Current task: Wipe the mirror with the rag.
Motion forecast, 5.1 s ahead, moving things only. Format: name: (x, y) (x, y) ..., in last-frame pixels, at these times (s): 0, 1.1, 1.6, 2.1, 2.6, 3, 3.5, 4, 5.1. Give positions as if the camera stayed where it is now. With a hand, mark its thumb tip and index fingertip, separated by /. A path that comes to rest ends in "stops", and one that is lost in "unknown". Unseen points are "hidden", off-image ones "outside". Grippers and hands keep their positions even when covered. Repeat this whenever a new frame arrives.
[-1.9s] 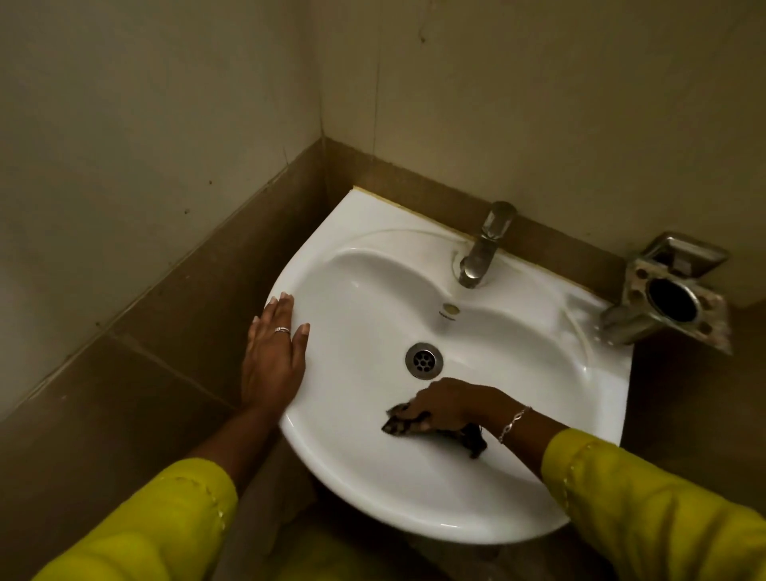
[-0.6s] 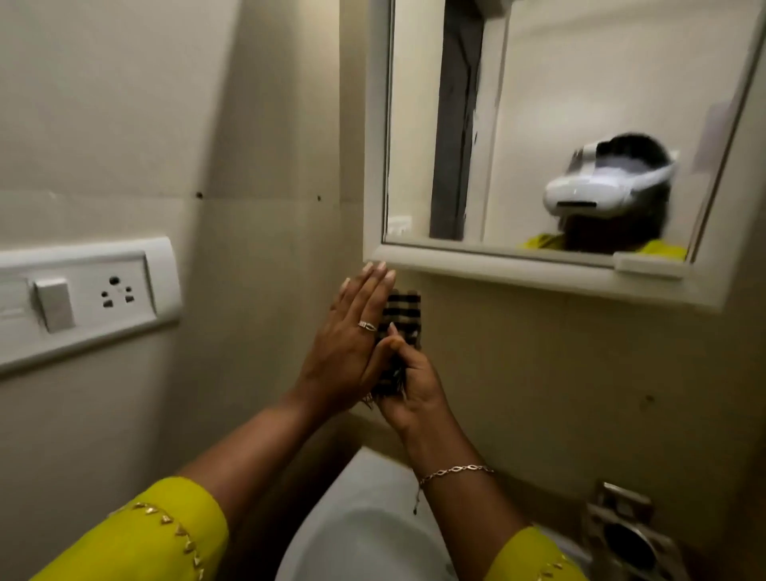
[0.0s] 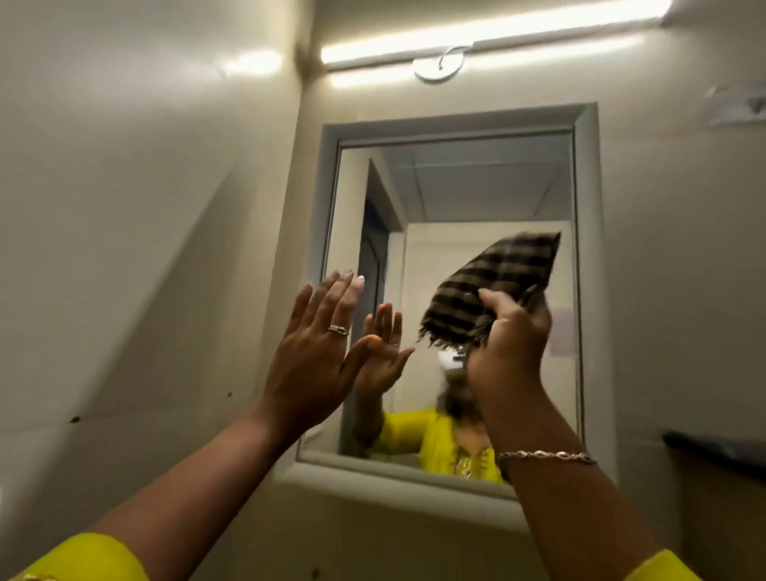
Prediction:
black and tan checkered rag: (491, 287) (545, 194) (550, 173) (517, 174) (395, 179) (368, 182) (493, 178) (537, 177) (386, 191)
left hand: (378, 328)/(361, 278) (349, 247)/(330, 212) (347, 249)/(330, 214) (333, 238)/(310, 213) (330, 241)/(304, 221) (322, 241)/(306, 236) (320, 238)/(306, 243) (321, 240)/(309, 244) (320, 241)/(309, 249)
right hand: (476, 293)/(500, 264) (509, 189)/(529, 160) (512, 166)/(532, 124) (489, 159)/(515, 122) (366, 167)/(390, 130) (338, 177)/(348, 139) (463, 171)/(477, 131) (505, 158)/(536, 124) (356, 187)/(364, 151)

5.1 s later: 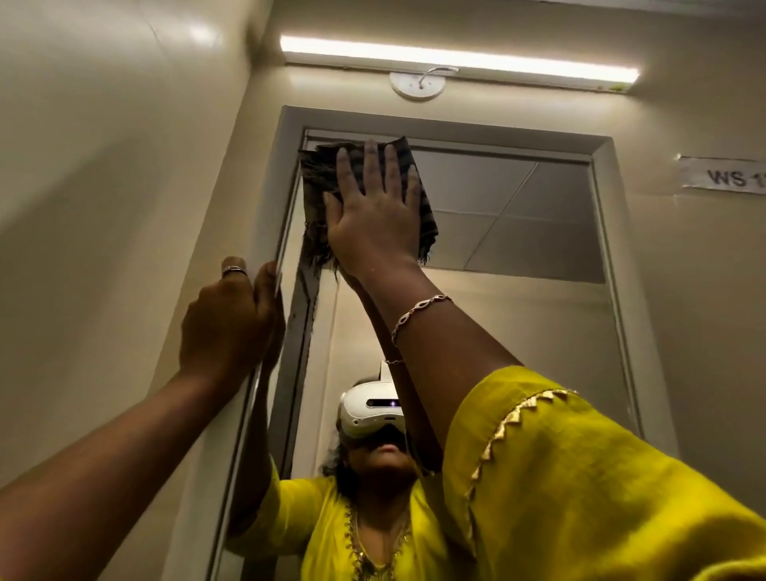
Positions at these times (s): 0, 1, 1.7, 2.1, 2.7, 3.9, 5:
black and tan checkered rag: (370, 201) (551, 238) (336, 231) (452, 246) (574, 268) (395, 271) (386, 296)
left hand: (269, 257)/(247, 271) (271, 260)/(246, 273) (261, 257)/(250, 267) (262, 255)/(251, 271) (262, 258)/(244, 271) (267, 260)/(251, 270) (251, 261)/(258, 278)
right hand: (329, 189)/(344, 143) (514, 209)/(548, 170) (290, 221)/(312, 170) (412, 234)/(430, 184) (534, 244)/(569, 201) (347, 262)/(370, 207) (340, 276)/(379, 226)

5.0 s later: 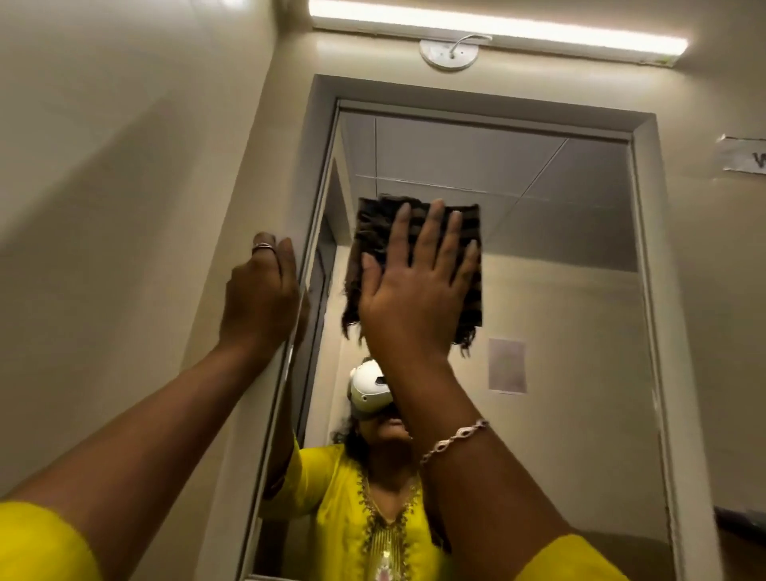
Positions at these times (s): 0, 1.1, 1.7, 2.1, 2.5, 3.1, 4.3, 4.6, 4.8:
black and tan checkered rag: (416, 271) (582, 292) (535, 302) (371, 293) (359, 289) (568, 343) (348, 334) (376, 343) (457, 359)
left hand: (287, 232)/(290, 249) (283, 232)/(293, 252) (280, 234)/(281, 251) (280, 227)/(283, 259) (297, 230)/(299, 253) (313, 237)/(294, 254) (282, 235)/(289, 260) (280, 226)/(290, 259) (297, 256)/(282, 257)
right hand: (373, 249)/(412, 200) (544, 281)/(571, 228) (492, 283)/(531, 239) (326, 281)/(363, 235) (313, 284)/(343, 231) (523, 331)/(556, 277) (296, 327)/(333, 273) (332, 337)/(361, 279) (412, 353)/(441, 294)

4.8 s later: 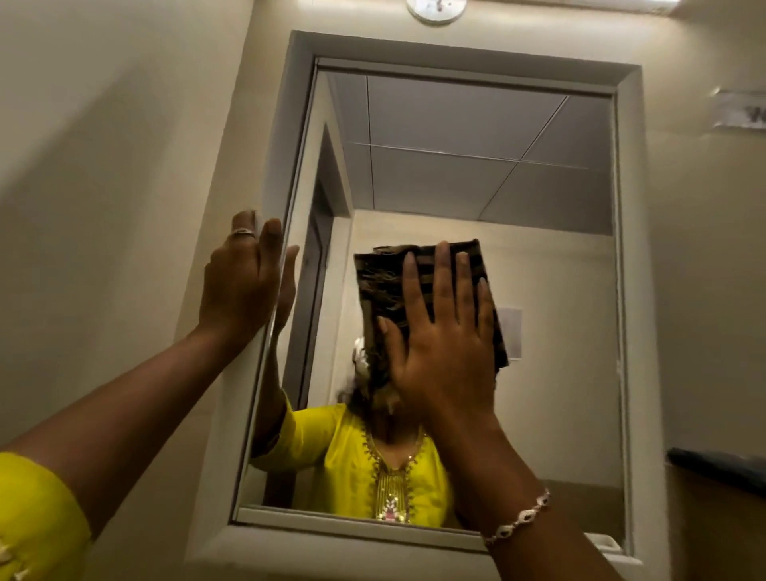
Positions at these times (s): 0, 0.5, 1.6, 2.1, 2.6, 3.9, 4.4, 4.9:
black and tan checkered rag: (432, 314) (591, 347) (332, 356) (515, 393) (567, 407) (457, 435) (594, 465) (561, 495)
left hand: (276, 218)/(264, 221) (306, 330)/(268, 266) (281, 331)/(256, 271) (308, 343)/(263, 285) (303, 366)/(259, 302) unknown
right hand: (389, 309)/(417, 253) (549, 331)/(599, 283) (288, 354)/(315, 297) (468, 394)/(495, 332) (520, 388)/(560, 337) (415, 435)/(439, 371) (549, 455)/(582, 390) (507, 495)/(535, 424)

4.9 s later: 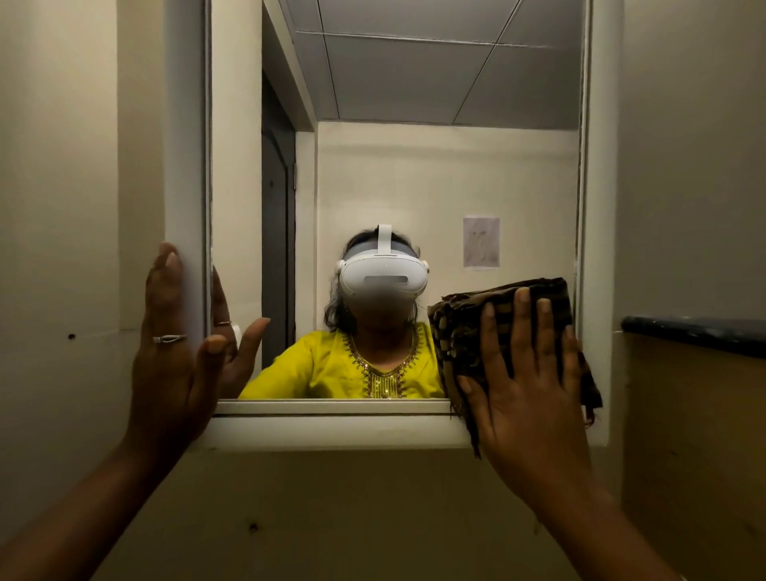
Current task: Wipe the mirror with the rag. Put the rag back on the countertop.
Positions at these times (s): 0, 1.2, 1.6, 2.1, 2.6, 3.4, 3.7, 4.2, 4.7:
black and tan checkered rag: (515, 357) (296, 380) (411, 387) (538, 386) (576, 391) (765, 561) outside outside outside
left hand: (236, 324)/(184, 262) (216, 374)/(184, 303) (235, 375)/(191, 310) (287, 399)/(250, 331) (369, 405)/(343, 326) outside/(714, 389) outside outside outside
right hand: (466, 364)/(493, 299) (265, 437)/(228, 391) (406, 414)/(359, 411) (529, 397)/(489, 391) (591, 403)/(558, 368) outside/(683, 465) outside outside outside

